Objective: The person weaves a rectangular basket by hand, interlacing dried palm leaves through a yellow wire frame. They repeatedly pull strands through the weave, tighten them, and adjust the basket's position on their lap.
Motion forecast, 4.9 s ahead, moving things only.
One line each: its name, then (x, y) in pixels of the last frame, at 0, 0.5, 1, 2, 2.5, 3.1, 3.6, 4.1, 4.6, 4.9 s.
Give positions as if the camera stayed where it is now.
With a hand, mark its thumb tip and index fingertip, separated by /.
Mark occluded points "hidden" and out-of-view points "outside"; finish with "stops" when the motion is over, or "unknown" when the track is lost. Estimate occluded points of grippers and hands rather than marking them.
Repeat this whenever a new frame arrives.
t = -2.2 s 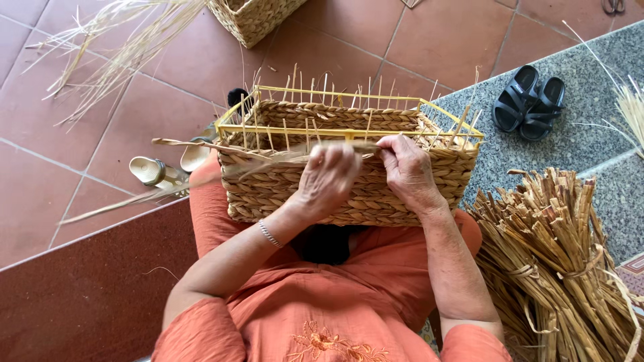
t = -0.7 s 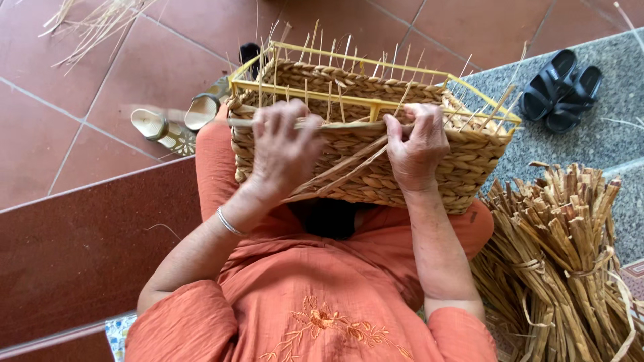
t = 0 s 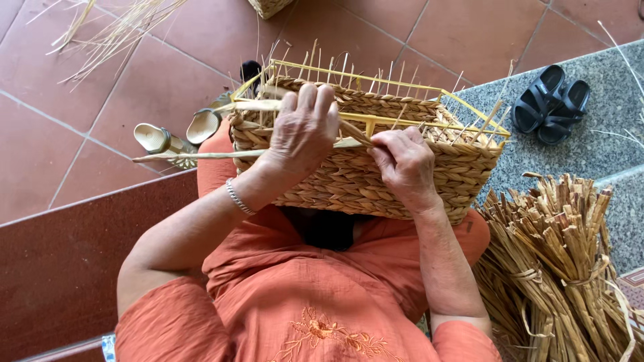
pale dried leaf strand: (241, 154) (256, 167) (198, 186) (289, 170) (293, 160) (293, 160) (293, 160) (293, 160) (270, 156) (269, 163)
brown dried leaf strand: (342, 123) (406, 112) (445, 97) (381, 110) (333, 36) (243, 70) (252, 74) (275, 82) (289, 114) (289, 114)
left hand: (329, 112)/(323, 112) (368, 158)/(390, 143) (349, 138)/(372, 136) (346, 112)/(345, 114) (324, 87)/(335, 59) (323, 122)/(320, 126) (315, 129)/(310, 123) (337, 105)/(326, 104) (339, 148)/(336, 138) (324, 168)/(331, 155)
right hand: (369, 150)/(374, 141) (372, 169)/(377, 161) (369, 176)/(375, 168) (363, 162)/(383, 150) (377, 147)/(375, 141) (469, 145)/(520, 123) (471, 132)/(511, 117) (475, 143)/(518, 131) (464, 140)/(486, 128) (364, 123)/(365, 114)

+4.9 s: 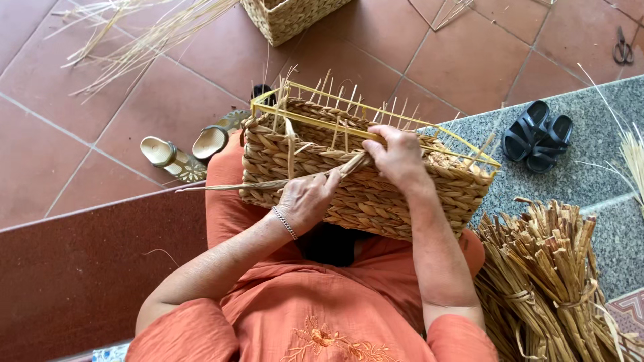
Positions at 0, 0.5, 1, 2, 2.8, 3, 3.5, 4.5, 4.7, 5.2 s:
rectangular woven basket with yellow wire frame: (362, 169) (368, 167) (369, 166) (376, 166) stops
pale dried leaf strand: (277, 184) (281, 193) (299, 186) (282, 147) (276, 120) (330, 142) (263, 125) (251, 168) (258, 123) (270, 182)
brown dried leaf strand: (291, 146) (341, 192) (317, 166) (271, 74) (333, 174) (331, 175) (337, 165) (282, 105) (332, 149) (308, 146)
left hand: (325, 184)/(332, 172) (324, 221)/(332, 201) (300, 172)/(298, 168) (343, 150)/(349, 141) (327, 146)/(329, 132) (306, 141)/(306, 140) (330, 183)/(315, 163) (342, 150)/(340, 150) (345, 155)/(347, 156) (312, 144)/(298, 145)
right hand: (365, 142)/(367, 134) (370, 139)/(365, 135) (368, 137)/(374, 120) (375, 144)/(372, 136) (367, 150)/(364, 141) (368, 138)/(369, 143) (363, 132)/(372, 128) (357, 142)/(356, 137) (351, 141)/(348, 137) (355, 132)/(357, 137)

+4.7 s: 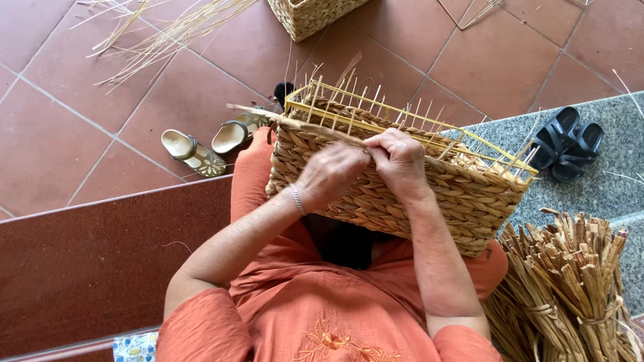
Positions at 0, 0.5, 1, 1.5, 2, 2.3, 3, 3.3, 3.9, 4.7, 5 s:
rectangular woven basket with yellow wire frame: (394, 173) (398, 173) (401, 172) (406, 173) (404, 171) (407, 169) (410, 171) (410, 172) (413, 171) (371, 162) (360, 158)
pale dried leaf strand: (297, 124) (302, 185) (247, 150) (280, 68) (323, 136) (326, 137) (253, 133) (260, 153) (328, 136) hidden hidden
brown dried leaf strand: (352, 151) (327, 146) (204, 114) (266, 160) (313, 193) (312, 192) (333, 127) (338, 123) (309, 163) stops
left hand: (362, 158)/(365, 159) (328, 144)/(314, 144) (314, 137)/(318, 129) (350, 131)/(349, 128) (306, 130)/(299, 134) (324, 154)/(310, 127) (330, 134)/(324, 133) (337, 144)/(333, 146) (316, 130)/(311, 130) (301, 141)/(296, 137) (292, 134)/(284, 132)
right hand: (369, 144)/(368, 140) (374, 135)/(375, 140) (356, 152)/(355, 141) (366, 140)/(364, 135) (352, 140)/(354, 139) (354, 130)/(362, 129) (352, 140)/(348, 136) (351, 134)/(349, 133) (391, 149)/(393, 140) (505, 183)/(524, 174) (569, 257)/(575, 252)

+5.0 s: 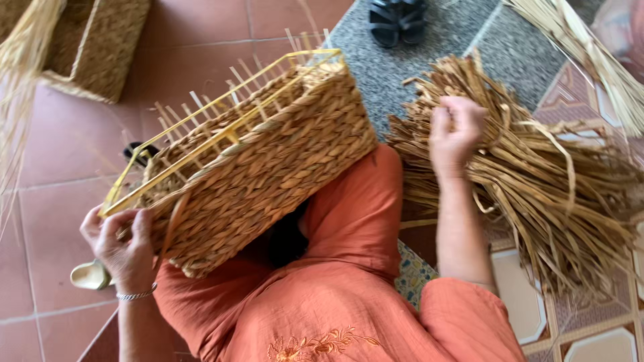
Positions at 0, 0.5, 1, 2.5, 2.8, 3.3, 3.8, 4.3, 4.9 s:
pale dried leaf strand: hidden (160, 200) (157, 198) (135, 224) stops
small tied bundle of dried leaves: (503, 136) (519, 143) (470, 140) (351, 159) (367, 168) (469, 189) (519, 164) (498, 184) (498, 184)
left hand: (146, 217)/(139, 220) (142, 212)/(136, 215) (139, 210)/(125, 211) (309, 177)/(308, 173) (301, 166)/(298, 164) (359, 139)/(357, 143) (338, 164)/(338, 148) (310, 176)/(307, 162) (321, 183)/(323, 172)
right hand: (443, 111)/(442, 105) (488, 154)/(506, 134) (456, 149)/(471, 125) (376, 135)/(347, 155) (380, 193)/(360, 143) (488, 228)/(475, 173) (484, 162)/(503, 146) (461, 138)/(476, 136) (454, 132)/(461, 131)

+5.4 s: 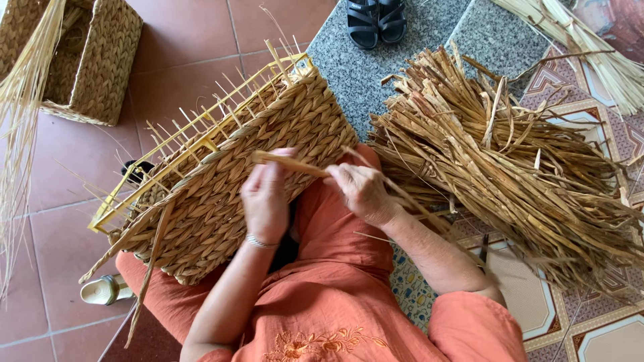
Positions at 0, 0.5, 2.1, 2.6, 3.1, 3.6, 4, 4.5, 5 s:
rectangular woven basket with yellow wire frame: (229, 173) (229, 173) (229, 173) (229, 173) (272, 127) (277, 120) (280, 119) stops
pale dried leaf strand: (126, 234) (126, 234) (126, 234) (126, 234) (81, 274) (98, 256) (125, 241) (91, 276) hidden
brown dried leaf strand: (151, 269) (151, 269) (151, 269) (151, 269) (152, 230) (136, 351) (161, 255) (70, 240) (42, 254)
long twisted dried leaf strand: (312, 169) (258, 219) (157, 266) outside (70, 306) (99, 280) (128, 259) (108, 287) (115, 302)
left hand: (276, 162)/(290, 152) (81, 193)/(102, 185) outside (20, 266)/(9, 269) (134, 222)/(122, 226) (165, 203)/(157, 204) (174, 262)/(172, 253) (137, 229)/(119, 217) (160, 220)/(152, 218)
right hand: (327, 180)/(330, 171) (398, 191)/(400, 191) (482, 252)/(485, 223) (250, 181)/(245, 178) (155, 201)/(150, 201) (161, 193)/(162, 193) (165, 180)/(156, 189) (159, 201)/(151, 200) (153, 198)/(146, 199)

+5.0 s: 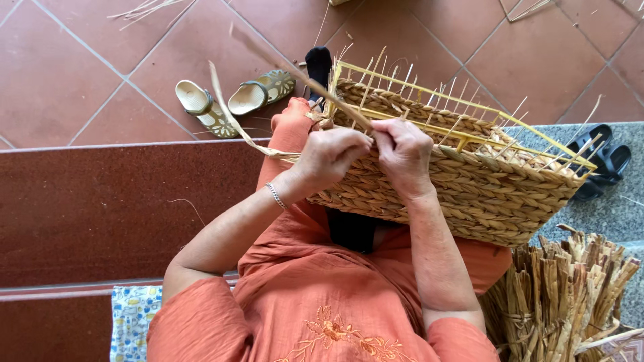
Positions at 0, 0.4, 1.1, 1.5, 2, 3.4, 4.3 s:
brown dried leaf strand: (307, 80) (333, 124) (372, 106) (329, 131) (333, 132) (259, 144) (307, 169)
long twisted dried leaf strand: (272, 153) (249, 152) (263, 156) (246, 155) (240, 153) (320, 91) (226, 151)
left hand: (366, 149)/(367, 142) (324, 126)/(324, 110) (369, 140)/(361, 141) (325, 129)/(318, 108) (315, 125)/(307, 120) (353, 108)/(360, 102) (327, 129)/(319, 123)
right hand: (376, 127)/(374, 122) (371, 127)/(373, 125) (383, 125)/(381, 121) (368, 141)/(365, 130) (370, 124)/(385, 123) (370, 129)/(365, 123) (368, 118)/(374, 118)

